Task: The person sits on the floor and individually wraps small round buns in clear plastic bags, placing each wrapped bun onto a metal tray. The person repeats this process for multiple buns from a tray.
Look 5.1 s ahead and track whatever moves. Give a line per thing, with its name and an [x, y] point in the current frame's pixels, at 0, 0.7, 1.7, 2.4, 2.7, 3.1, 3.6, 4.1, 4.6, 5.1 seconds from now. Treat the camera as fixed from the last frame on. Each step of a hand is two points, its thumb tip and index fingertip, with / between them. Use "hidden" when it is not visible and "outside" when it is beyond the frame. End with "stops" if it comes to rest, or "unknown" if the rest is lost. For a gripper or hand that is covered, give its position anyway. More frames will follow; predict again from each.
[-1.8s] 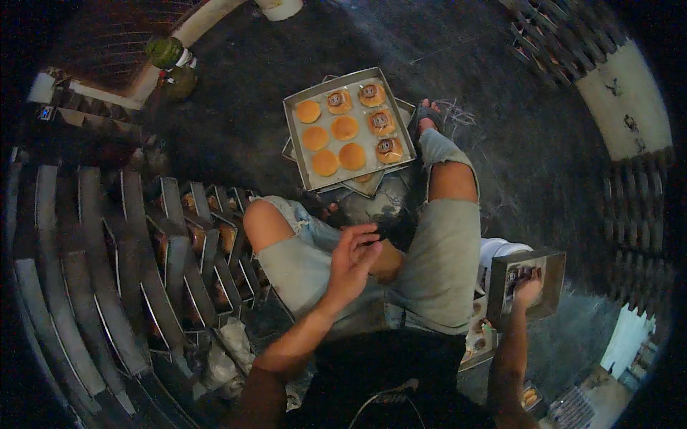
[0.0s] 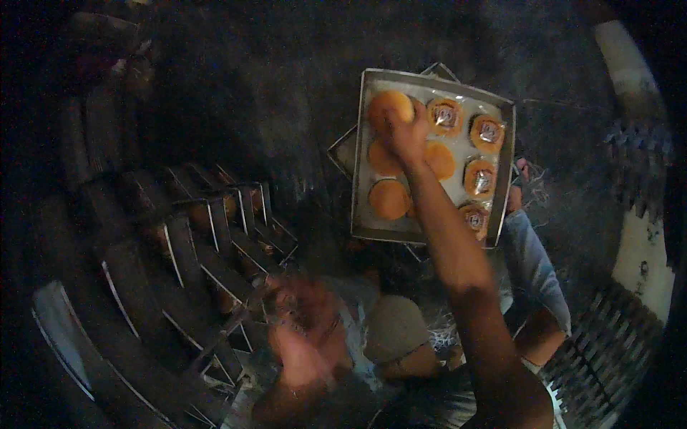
round golden bun: [391, 110] [468, 425] [445, 385] [451, 340] [490, 362] [477, 369] [500, 384] [497, 352] [483, 359] [478, 279]
clear printed plastic bag: [281, 306] [442, 291] [418, 315] [440, 308] [481, 340] [468, 349] [494, 368] [493, 340] [479, 351] [477, 274]
square metal tray with wrapped buns and small packets: hidden hidden hidden hidden outside outside outside outside outside [454, 419]
left hand: [277, 306]/[286, 273] outside/[477, 395] outside [449, 412]/[484, 390] [480, 394]/[486, 378] [506, 392]/[501, 386] [488, 416]/[500, 400] [513, 403]/[523, 393] [508, 398]/[501, 393] [427, 391]/[428, 365]
right hand: [382, 109]/[407, 98] outside outside [478, 420]/[493, 419] [512, 410]/[521, 404] [528, 406]/[522, 405] outside [521, 410]/[520, 408] [518, 412]/[515, 415] [477, 369]/[519, 368]

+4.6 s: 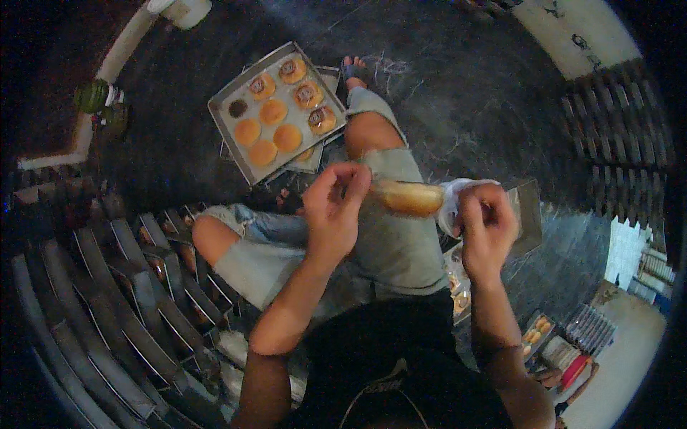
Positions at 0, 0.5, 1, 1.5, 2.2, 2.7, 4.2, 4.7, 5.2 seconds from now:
round golden bun: [411, 198] [343, 144] [243, 102] stops
clear printed plastic bag: [410, 198] [343, 144] [242, 101] stops
square metal tray with wrapped buns and small packets: [458, 287] [458, 287] [457, 287] [457, 287] [450, 280] [470, 271] [465, 265] [467, 266] [467, 276]
left hand: [367, 171]/[363, 176] [260, 200]/[261, 188] [272, 234]/[267, 225] [296, 235]/[269, 233] [271, 244]/[248, 240] [274, 243]/[251, 240] [275, 249]/[253, 251] [268, 249]/[247, 253] [290, 245]/[268, 241]
right hand: [453, 196]/[457, 204] [306, 170]/[314, 133] [342, 242]/[322, 221] [476, 269]/[479, 268] [424, 266]/[427, 264] [471, 247]/[474, 245] [430, 261]/[433, 264] [442, 271]/[446, 273] [530, 238]/[534, 237]

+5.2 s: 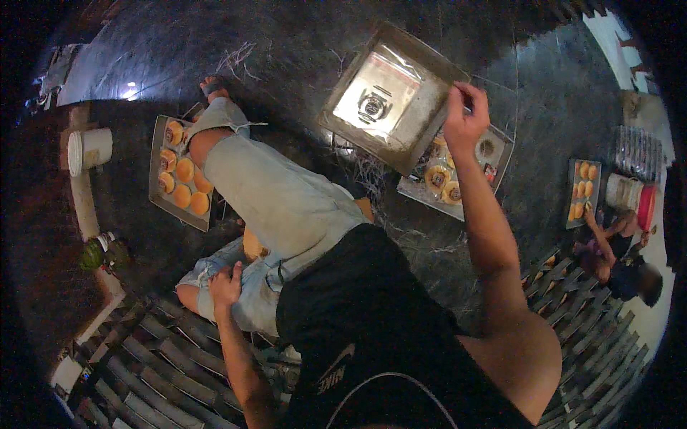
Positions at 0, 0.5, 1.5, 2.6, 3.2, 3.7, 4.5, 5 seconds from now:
round golden bun: [185, 169] [185, 169] [185, 169] [185, 169] [158, 192] [164, 241] [136, 267] [154, 251]
clear printed plastic bag: hidden hidden [376, 92] [163, 276] [164, 272] [164, 255] [138, 266] [158, 248]
left hand: [238, 265]/[229, 271] [236, 267]/[229, 275] [245, 259]/[239, 261] [157, 283]/[158, 272] [158, 285]/[162, 274] [158, 259]/[159, 248] [147, 282]/[133, 254] [149, 266]/[152, 229]
right hand: [453, 94]/[458, 89] [422, 184]/[428, 182] [393, 66]/[399, 68] [194, 178]/[196, 163] [157, 195]/[158, 178] [168, 253]/[162, 230] [172, 275]/[139, 268] [205, 290]/[193, 282]

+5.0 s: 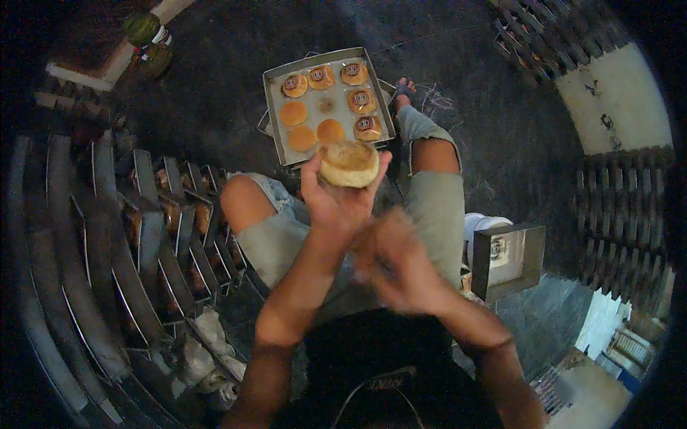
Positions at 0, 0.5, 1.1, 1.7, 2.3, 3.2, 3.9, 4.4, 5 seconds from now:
round golden bun: [349, 164] [442, 205] [440, 232] [456, 229] [451, 226] [422, 262] [427, 245] [331, 104] [331, 104]
clear printed plastic bag: [349, 166] [440, 214] [431, 236] [450, 232] [444, 230] [420, 264] [427, 245] [330, 103] [330, 103]
left hand: [313, 159]/[359, 142] [422, 201]/[418, 179] [429, 189]/[424, 191] [452, 212]/[454, 199] [432, 214]/[427, 212] [406, 222]/[404, 218] [407, 211]/[402, 211] [319, 235]/[312, 222] [414, 239]/[405, 216]
right hand: [366, 263]/[369, 247] [483, 213]/[486, 199] [488, 218]/[487, 226] [493, 231]/[497, 228] [491, 257]/[492, 266] [475, 251]/[477, 251] [441, 250]/[452, 236] [400, 217]/[395, 193] [514, 246]/[521, 244]

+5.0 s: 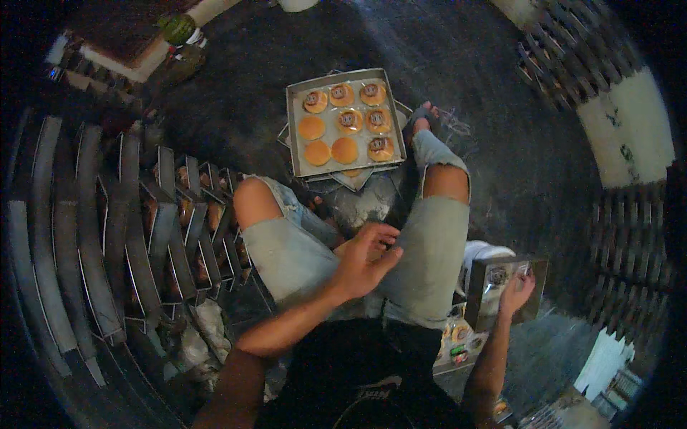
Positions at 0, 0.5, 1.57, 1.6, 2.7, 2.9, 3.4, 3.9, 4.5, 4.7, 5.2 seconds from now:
round golden bun: [311, 128] [311, 128] [311, 128] [311, 128] [402, 203] [376, 222] [363, 203] [365, 199] [445, 228] [429, 248] [420, 255]
clear printed plastic bag: [502, 278] [463, 219] [368, 202] [370, 201] [378, 206] [362, 189] [360, 202] [367, 203] [444, 231] [430, 248] [422, 257]
left hand: [402, 256]/[396, 233] [411, 210]/[413, 206] [308, 179]/[311, 185] [310, 177]/[313, 183] [335, 187]/[329, 173] [353, 210]/[363, 165] [357, 230]/[365, 172] [337, 186]/[366, 179] [437, 216]/[436, 204] [415, 196]/[414, 198] [382, 221]/[379, 212]
right hand: [515, 275]/[522, 273] [470, 228]/[483, 207] [344, 136]/[348, 134] [330, 148]/[337, 143] [413, 200]/[410, 188] [384, 247]/[383, 217] [364, 242]/[364, 207] [374, 249]/[374, 224] [473, 227]/[473, 222] [474, 229]/[475, 234] [406, 261]/[431, 238]

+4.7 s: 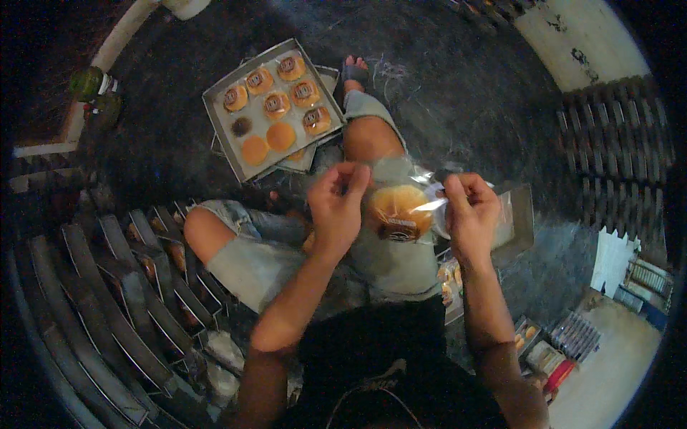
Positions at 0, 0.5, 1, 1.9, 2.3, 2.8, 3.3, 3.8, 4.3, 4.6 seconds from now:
round golden bun: [401, 212] [394, 221] [238, 125] stops
round golden bun: [280, 136] [280, 136] [280, 136] [280, 136] [280, 136] [280, 136] [279, 137] [288, 121] [338, 175] [326, 236]
clear printed plastic bag: [403, 209] [397, 222] [236, 124] stops
clear printed plastic bag: hidden hidden hidden [505, 215] [451, 208] [168, 198] [160, 201] [177, 198] [288, 186] [287, 194]
left hand: [365, 170]/[364, 171] [338, 205]/[333, 195] [288, 252]/[266, 237] [427, 259]/[423, 223] [415, 192]/[419, 189] [169, 203]/[174, 202] [168, 191]/[172, 195] [181, 196]/[183, 189] [259, 187]/[265, 191] [285, 233]/[295, 175]
right hand: [444, 185]/[447, 191] [378, 242]/[397, 210] [318, 255]/[298, 239] [521, 216]/[525, 217] [483, 211]/[489, 199] [307, 189]/[302, 172] [274, 148]/[281, 125] [284, 124]/[285, 114] [366, 168]/[356, 153] [354, 268]/[344, 230]

